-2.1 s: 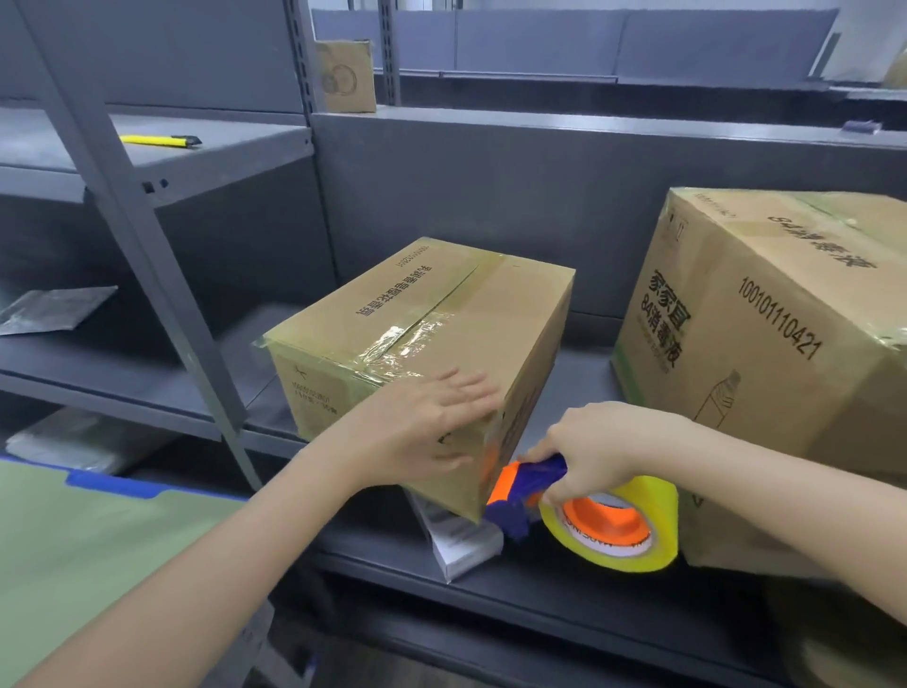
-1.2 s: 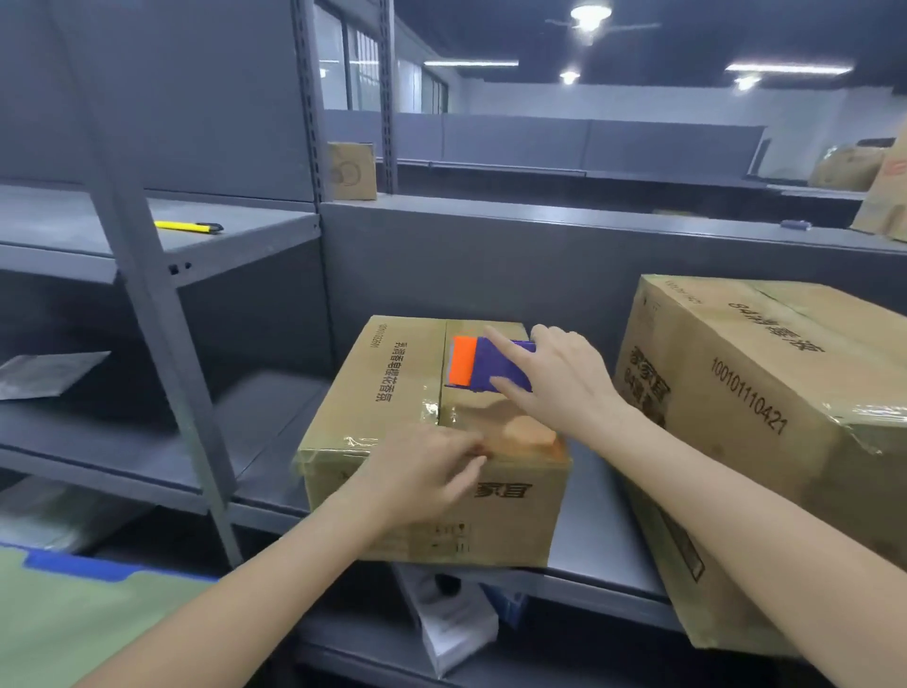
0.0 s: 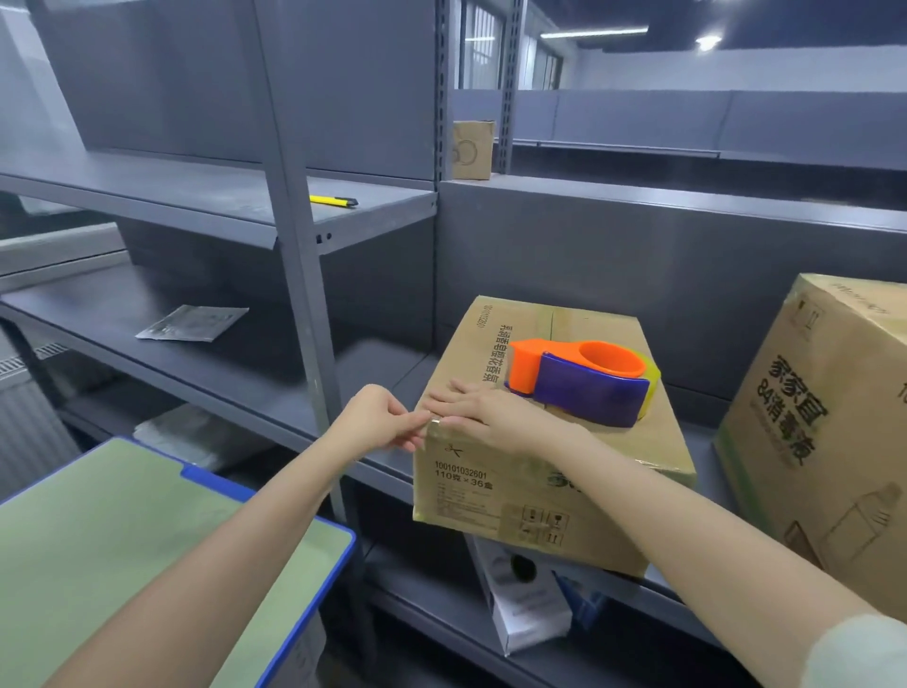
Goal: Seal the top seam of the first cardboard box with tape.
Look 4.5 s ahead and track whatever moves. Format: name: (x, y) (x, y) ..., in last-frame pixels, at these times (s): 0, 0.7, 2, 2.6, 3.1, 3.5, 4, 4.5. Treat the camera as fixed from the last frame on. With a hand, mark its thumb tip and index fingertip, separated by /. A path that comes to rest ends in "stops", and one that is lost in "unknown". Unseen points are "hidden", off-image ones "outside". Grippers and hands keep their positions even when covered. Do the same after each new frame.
left hand: (434, 410)/(424, 436) (419, 428)/(408, 437) (639, 455)/(663, 419) (680, 459)/(685, 422) (687, 461)/(683, 425) (678, 493)/(668, 452) (657, 458)/(683, 421) (515, 408)/(526, 402)
right hand: (438, 420)/(418, 400) (441, 436)/(418, 401) (710, 466)/(682, 424) (686, 473)/(660, 437) (679, 477)/(662, 438) (676, 480)/(664, 438) (676, 474)/(664, 443) (602, 450)/(581, 428)

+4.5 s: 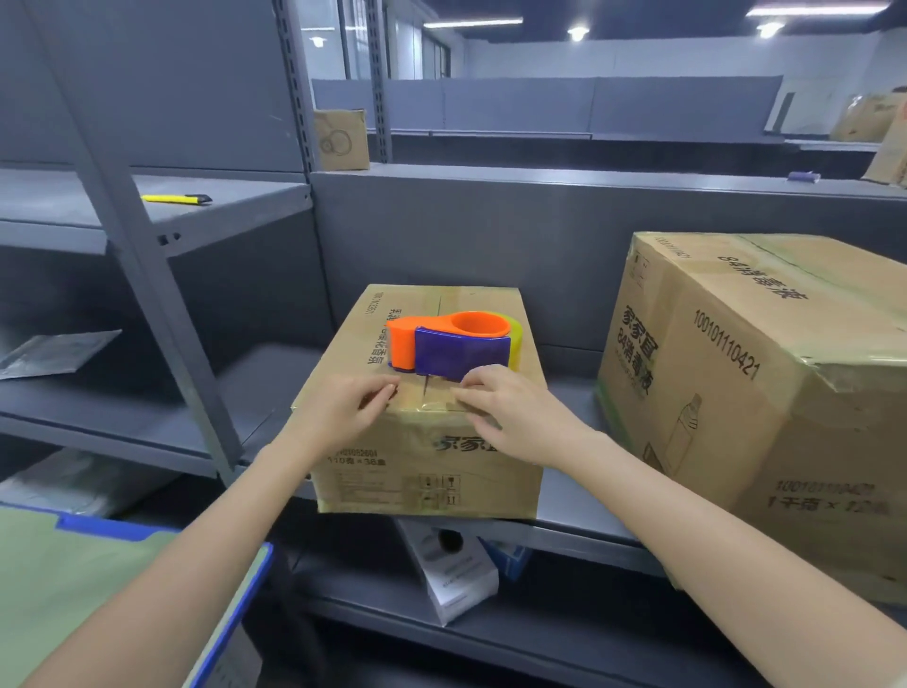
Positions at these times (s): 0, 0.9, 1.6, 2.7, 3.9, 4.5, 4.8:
small cardboard box: (429, 401) (433, 413) (424, 419) (442, 433) (455, 398) stops
orange and blue tape dispenser with yellowish tape roll: (455, 346) (455, 346) (455, 346) (455, 346) (455, 346) (437, 281) (445, 281)
left hand: (390, 385)/(404, 377) (393, 396)/(406, 397) (445, 420)/(451, 397) (370, 386)/(377, 362) (426, 390)/(430, 353) (445, 299)/(436, 272) (452, 297)/(439, 296)
right hand: (471, 409)/(454, 393) (429, 412)/(466, 428) (535, 460)/(505, 401) (338, 452)/(396, 411) (508, 422)/(470, 374) (468, 397)/(462, 373) (468, 393)/(459, 370)

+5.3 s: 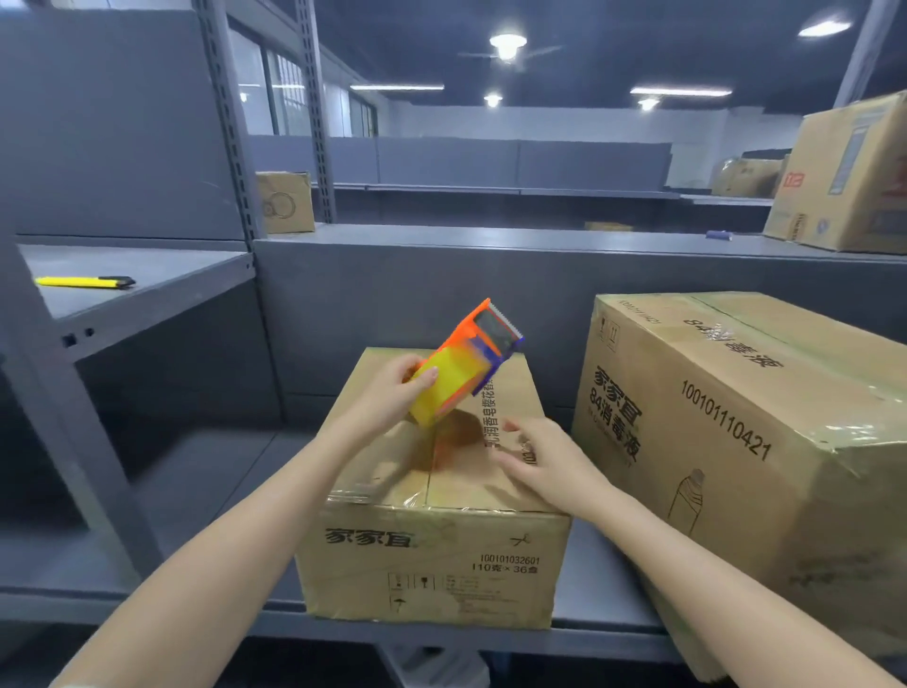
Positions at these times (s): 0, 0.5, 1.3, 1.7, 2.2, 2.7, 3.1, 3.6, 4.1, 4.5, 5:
orange and blue tape dispenser with yellowish tape roll: (465, 363) (489, 428) (491, 465) (489, 467) (443, 477) (424, 524) (434, 545) (401, 538) (398, 538) (402, 547) (419, 552)
left hand: (434, 368)/(438, 372) (453, 411)/(492, 407) (422, 430)/(428, 432) (426, 439)/(423, 440) (342, 433)/(339, 437) (272, 451)/(261, 476) (269, 468)/(248, 497) (267, 478)/(253, 506) (298, 497)/(276, 533) (297, 502)/(280, 534) (259, 488)/(283, 491)
right hand: (486, 452)/(495, 421) (507, 427)/(503, 344) (495, 442)/(469, 368) (495, 442)/(458, 363) (454, 429)/(408, 366) (456, 449)/(397, 398) (472, 455)/(404, 425) (450, 456)/(382, 430) (443, 457)/(376, 437) (438, 457)/(364, 443) (442, 459)/(374, 447)

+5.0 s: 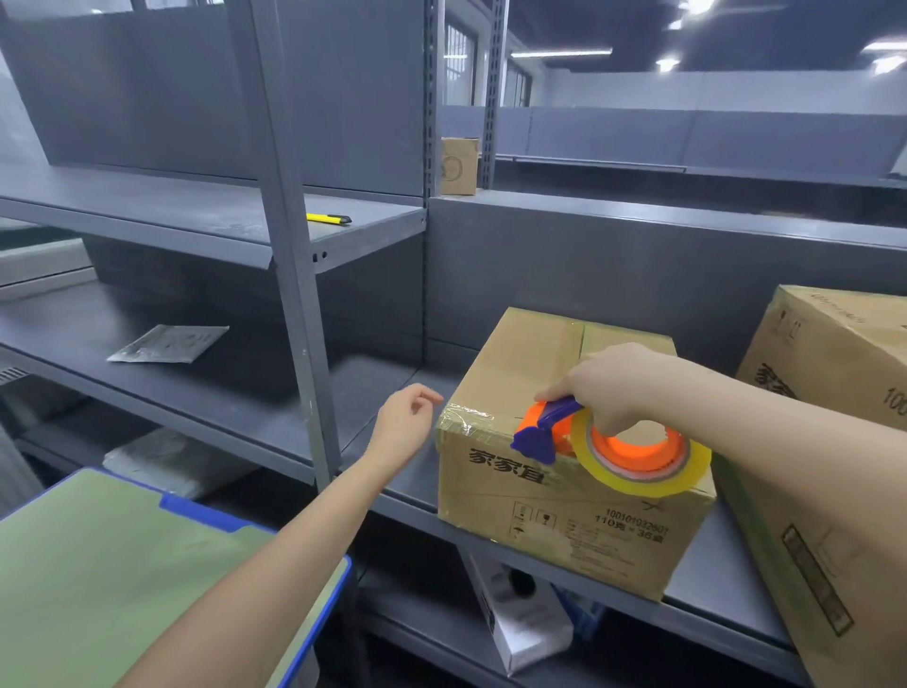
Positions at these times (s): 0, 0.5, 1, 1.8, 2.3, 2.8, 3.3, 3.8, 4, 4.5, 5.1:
small cardboard box: (567, 451) (573, 449) (559, 445) (568, 445) (541, 441) (547, 438) (551, 440) (549, 436) (554, 434) (541, 432) (540, 442)
orange and blue tape dispenser with yellowish tape roll: (616, 440) (620, 440) (688, 453) (753, 502) (702, 502) (818, 552) (801, 574) (734, 619) (746, 599) (765, 470) (604, 388)
left hand: (424, 400)/(441, 407) (490, 477)/(500, 437) (468, 471)/(488, 430) (545, 491)/(559, 447) (571, 506)/(593, 449) (566, 514)/(579, 462) (589, 492)/(596, 438) (598, 500)/(591, 440) (651, 533)/(642, 475) (680, 557)/(648, 528) (492, 499)/(524, 461)
right hand: (591, 408)/(526, 386) (601, 400)/(524, 384) (665, 424)/(584, 394) (734, 466)/(643, 426) (685, 470)/(596, 428) (792, 516)/(695, 447) (778, 533)/(678, 482) (711, 578)/(638, 547) (719, 552)/(639, 520) (755, 449)/(731, 368) (586, 408)/(566, 355)

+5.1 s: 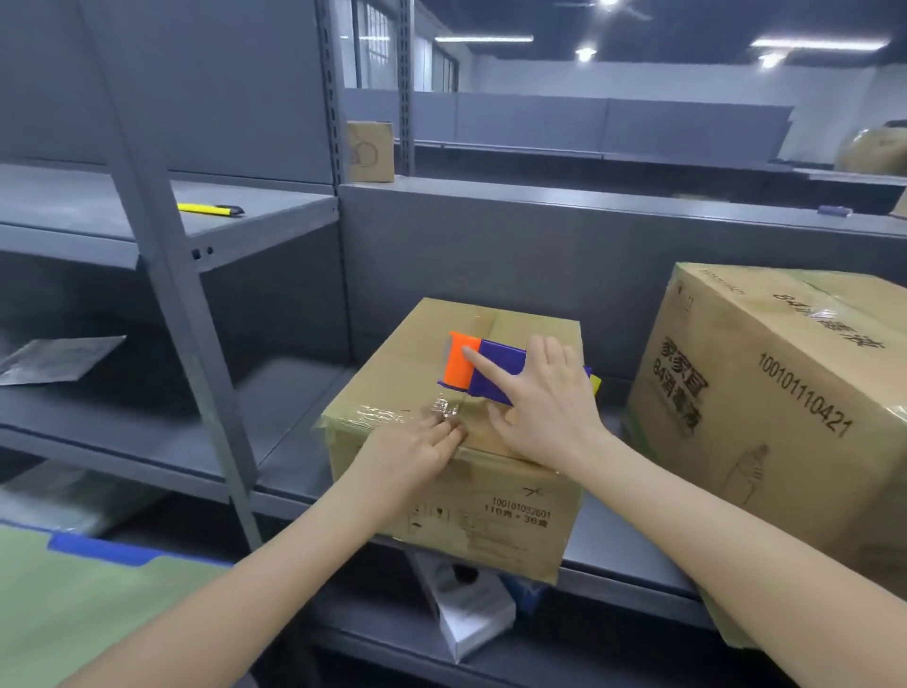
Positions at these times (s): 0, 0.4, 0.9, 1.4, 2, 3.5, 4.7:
left hand: (411, 497)/(441, 455) (412, 418)/(413, 421) (352, 403)/(331, 447) (356, 428)/(339, 449) (353, 445)/(334, 445) (549, 450)/(566, 412) (600, 476)/(595, 442)
right hand: (499, 395)/(476, 343) (493, 397)/(469, 365) (376, 421)/(355, 403) (368, 452)/(349, 406) (377, 443)/(348, 407) (631, 447)/(596, 414) (592, 477)/(585, 434)

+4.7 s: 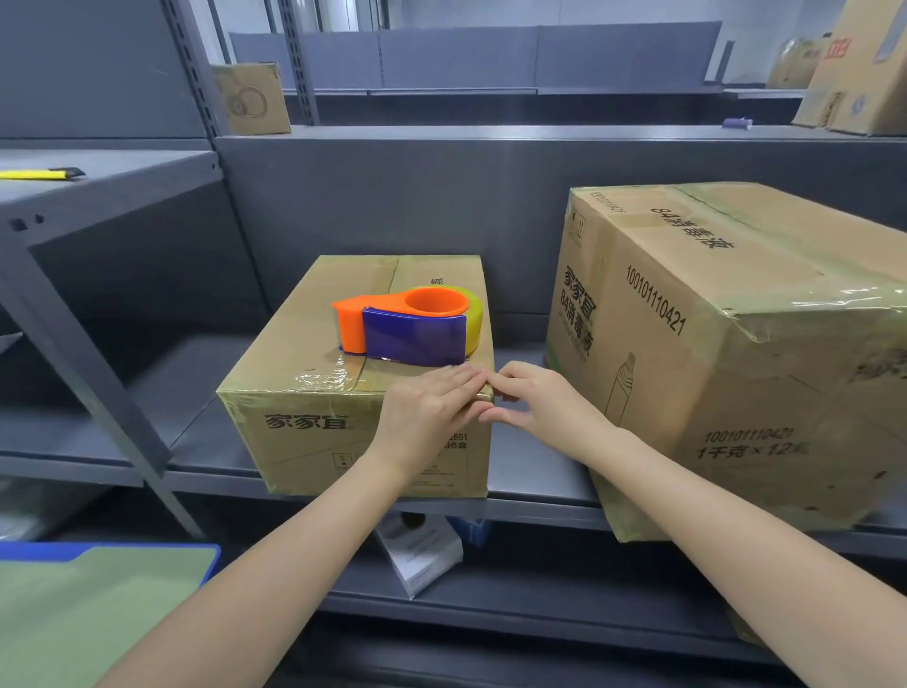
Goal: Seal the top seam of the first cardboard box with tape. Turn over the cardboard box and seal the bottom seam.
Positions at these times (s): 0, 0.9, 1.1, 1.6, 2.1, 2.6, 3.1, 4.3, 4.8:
orange and blue tape dispenser with yellowish tape roll: (411, 323) (411, 323) (411, 323) (398, 324) (396, 323) (488, 232) (767, 207) (649, 218) (649, 218)
left hand: (486, 407)/(479, 374) (466, 400)/(482, 367) (422, 408)/(428, 389) (329, 362)/(338, 340) (355, 349)/(360, 310) (447, 243)/(455, 207) (686, 203)/(704, 167) (318, 335)/(329, 311) (300, 403)/(293, 353)
right hand: (477, 409)/(473, 369) (480, 391)/(471, 373) (480, 390)/(472, 367) (403, 338)/(413, 299) (413, 336)/(415, 318) (520, 247)/(523, 218) (774, 223)/(779, 206) (409, 338)/(404, 302) (340, 403)/(362, 342)

